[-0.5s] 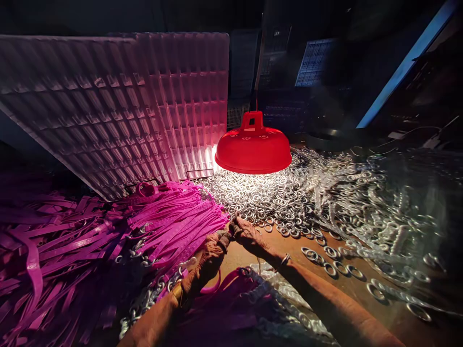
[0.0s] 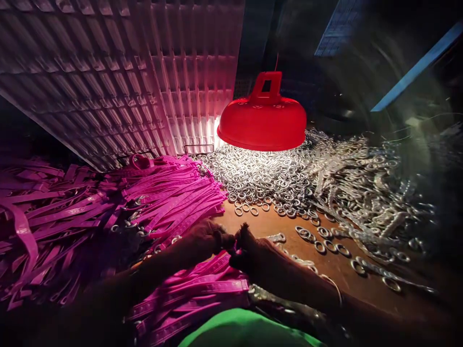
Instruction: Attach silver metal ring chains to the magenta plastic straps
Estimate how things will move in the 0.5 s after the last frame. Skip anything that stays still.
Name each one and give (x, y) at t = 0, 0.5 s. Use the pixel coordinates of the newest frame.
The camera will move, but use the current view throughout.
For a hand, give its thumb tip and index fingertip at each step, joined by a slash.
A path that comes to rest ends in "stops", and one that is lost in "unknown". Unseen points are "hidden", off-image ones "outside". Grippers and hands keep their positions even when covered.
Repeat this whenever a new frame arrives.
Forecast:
magenta plastic strap: (194, 268) (175, 280)
left hand: (240, 238)/(224, 249) (246, 286)/(235, 304)
right hand: (235, 266)/(231, 248) (240, 310)/(236, 292)

